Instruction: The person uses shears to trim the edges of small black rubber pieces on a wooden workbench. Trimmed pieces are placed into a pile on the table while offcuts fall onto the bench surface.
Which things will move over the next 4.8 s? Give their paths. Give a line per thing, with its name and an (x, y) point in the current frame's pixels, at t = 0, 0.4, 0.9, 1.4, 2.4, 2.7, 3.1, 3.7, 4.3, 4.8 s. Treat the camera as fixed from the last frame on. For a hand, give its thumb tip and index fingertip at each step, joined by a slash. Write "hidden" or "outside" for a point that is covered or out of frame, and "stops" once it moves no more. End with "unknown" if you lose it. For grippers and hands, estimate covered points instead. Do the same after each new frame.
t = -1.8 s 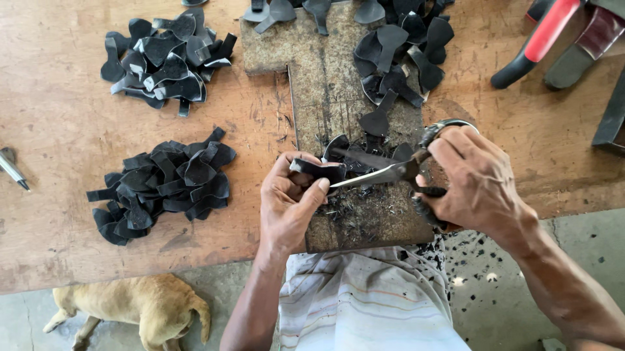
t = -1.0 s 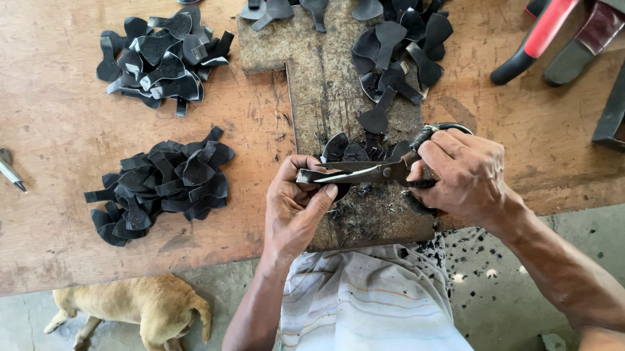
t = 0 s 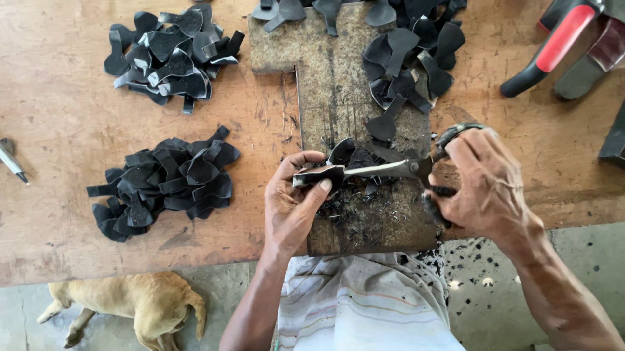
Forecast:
large metal shears: (414, 167) (396, 170) (397, 169) (409, 161) (390, 156) (406, 157) (404, 159) (388, 172) (394, 164) (393, 148)
black paddle-shaped rubber piece: (321, 176) (333, 185) (333, 185) (330, 170) (300, 147) (225, 50) stops
black paddle-shaped rubber piece: (341, 152) (341, 152) (341, 152) (341, 152) (341, 152) (341, 152) (344, 146) (348, 153) (357, 163) (352, 165)
left hand: (330, 181)/(320, 157) (351, 183)/(338, 152) (350, 185)/(335, 151) (341, 169)/(339, 149) (273, 151)/(279, 138) (203, 111)/(179, 78) (332, 151)/(317, 132) (325, 154)/(331, 138) (348, 167)/(351, 148) (348, 158)/(354, 141)
right hand: (433, 177)/(449, 160) (419, 160)/(434, 155) (424, 158)/(439, 158) (419, 173)/(436, 168) (376, 183)/(392, 186) (382, 181)/(395, 185) (383, 184)/(401, 186) (387, 188)/(408, 192) (402, 179)/(420, 165) (412, 147)/(427, 133)

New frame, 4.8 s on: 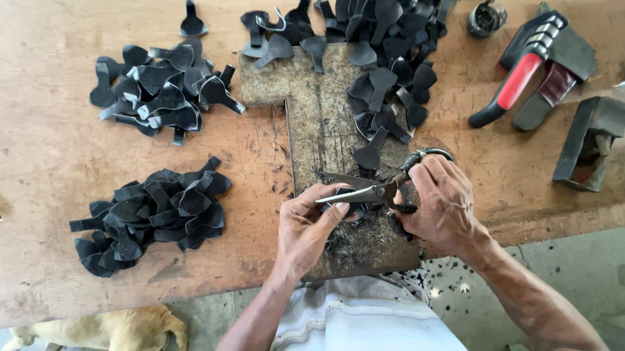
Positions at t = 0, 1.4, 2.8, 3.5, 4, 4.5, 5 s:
large metal shears: (382, 192) (378, 159) (359, 128) (327, 128) (309, 127) (321, 120) (342, 115)
black paddle-shaped rubber piece: (342, 198) (326, 170) (307, 144) (296, 159) (289, 165) (291, 158) (296, 142)
left hand: (344, 204)/(348, 188) (333, 168)/(337, 157) (300, 125)/(293, 114) (286, 149)/(286, 132) (275, 153)/(275, 138) (279, 141)/(283, 132) (281, 129)/(283, 119)
right hand: (399, 191)/(412, 180) (395, 155)/(407, 157) (369, 136)/(381, 127) (346, 126)/(354, 110) (325, 117)/(337, 108) (340, 114)/(355, 109) (356, 113)/(364, 99)

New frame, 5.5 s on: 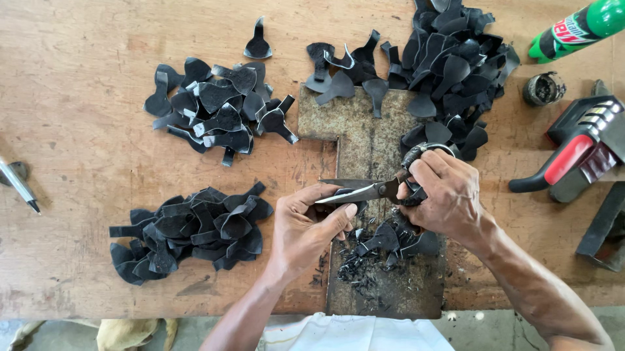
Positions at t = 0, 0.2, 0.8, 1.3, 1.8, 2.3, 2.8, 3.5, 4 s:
large metal shears: (384, 189) (383, 190) (387, 189) (387, 185) (384, 180) (394, 176) (391, 177) (392, 184) (410, 161)
black paddle-shaped rubber piece: (343, 198) (340, 203) (347, 202) (351, 198) (351, 195) (338, 185) (341, 191) (335, 193) (329, 179)
left hand: (352, 210)/(351, 191) (351, 212)/(352, 194) (352, 214)/(352, 194) (354, 211)/(355, 188) (354, 206)/(354, 186) (338, 190)/(328, 188) (343, 195)/(335, 152) (340, 206)/(327, 149) (335, 190)/(329, 155)
right hand: (401, 178)/(417, 180) (401, 180)/(416, 181) (403, 182)/(419, 184) (403, 179)/(421, 180) (403, 180)/(421, 185) (412, 174)/(426, 170) (413, 171)/(426, 165) (412, 174)/(432, 178) (415, 163)/(432, 175)

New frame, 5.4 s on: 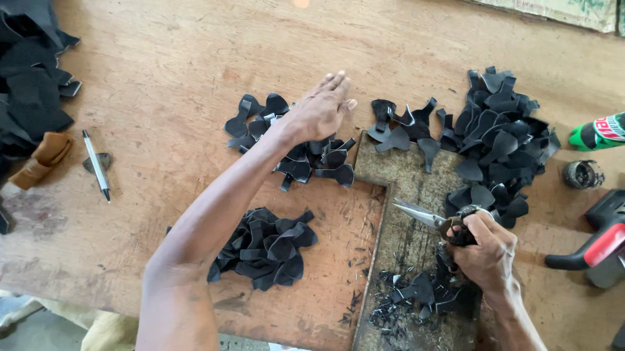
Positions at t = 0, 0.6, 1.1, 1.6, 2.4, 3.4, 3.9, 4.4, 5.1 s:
large metal shears: (439, 223) (441, 224) (439, 227) (441, 226) (454, 223) (464, 229) (469, 229) (492, 234) (501, 241)
black paddle-shaped rubber piece: (340, 175) (340, 175) (340, 175) (349, 205) hidden hidden hidden hidden hidden
handful of black rubber pieces: (403, 127) (403, 127) (403, 127) (403, 127) (403, 127) (442, 135) (449, 137) (459, 204) (443, 243)
left hand: (357, 101)/(348, 76) (321, 245)/(317, 210) (310, 249)/(317, 225) (329, 199)/(337, 188) (425, 219)/(422, 197) (461, 137)/(458, 118) (463, 139)/(459, 128) (469, 204)/(474, 191) (472, 181)/(447, 166)
right hand: (452, 224)/(462, 228) (450, 225)/(457, 228) (449, 231)/(459, 237) (455, 230)/(465, 237) (466, 227)/(483, 229) (472, 242)/(488, 236) (479, 237)/(493, 236) (488, 239)/(509, 240) (486, 240)/(510, 247)

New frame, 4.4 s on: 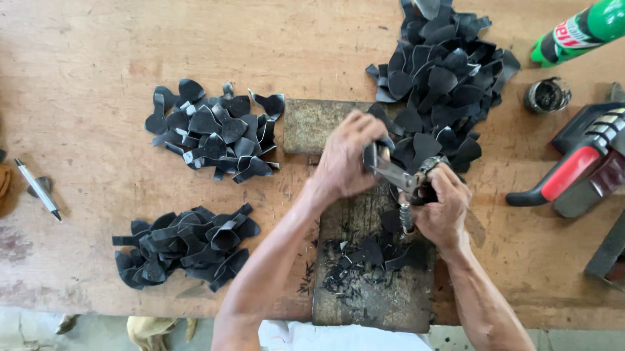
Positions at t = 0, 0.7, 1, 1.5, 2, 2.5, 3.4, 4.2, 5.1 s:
large metal shears: (407, 182) (416, 188) (415, 195) (433, 200) (372, 224) (360, 217) (354, 219) stops
handful of black rubber pieces: (373, 156) (334, 207) stops
black paddle-shaped rubber piece: (380, 113) (380, 113) (372, 129) (321, 174) (319, 205) (315, 220) (319, 223) (310, 226) (303, 227)
left hand: (381, 154)/(382, 139) (385, 127)/(357, 116) (376, 142)/(372, 123) (313, 186)/(321, 174) (306, 220)/(314, 201) (306, 236)/(313, 217) (311, 238)/(320, 218) (309, 236)/(315, 224) (306, 245)/(316, 226)
right hand: (404, 187)/(424, 186) (402, 189)/(425, 192) (399, 196)/(424, 198) (412, 207)/(438, 216) (385, 233)/(401, 228) (378, 220)/(388, 211) (369, 217)/(386, 213) (374, 214)/(389, 221) (377, 210)/(391, 211)

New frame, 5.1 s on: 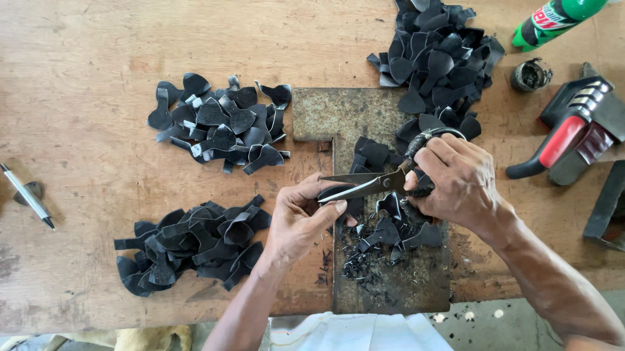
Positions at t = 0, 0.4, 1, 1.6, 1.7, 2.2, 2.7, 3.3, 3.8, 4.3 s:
large metal shears: (388, 181) (390, 184) (393, 180) (386, 187) (385, 187) (409, 166) (392, 184) (392, 187) (404, 165) (425, 164)
black paddle-shaped rubber piece: (334, 196) (332, 198) (341, 187) (339, 204) (338, 204) (332, 191) (333, 190) (332, 194) (339, 188) (316, 204)
left hand: (346, 205)/(354, 187) (348, 206)/(353, 194) (355, 200)/(355, 179) (356, 212)/(355, 196) (355, 212)/(355, 196) (340, 195)/(335, 185) (349, 197)/(332, 165) (346, 205)/(331, 170) (347, 195)/(331, 162) (311, 201)/(317, 190)
right hand: (409, 169)/(424, 167) (410, 176)/(431, 179) (409, 179)/(425, 169) (407, 175)/(421, 175) (407, 176)/(423, 177) (417, 177)/(431, 173) (411, 177)/(428, 171) (412, 173)/(431, 177) (413, 173)/(423, 169) (424, 177)/(442, 172)

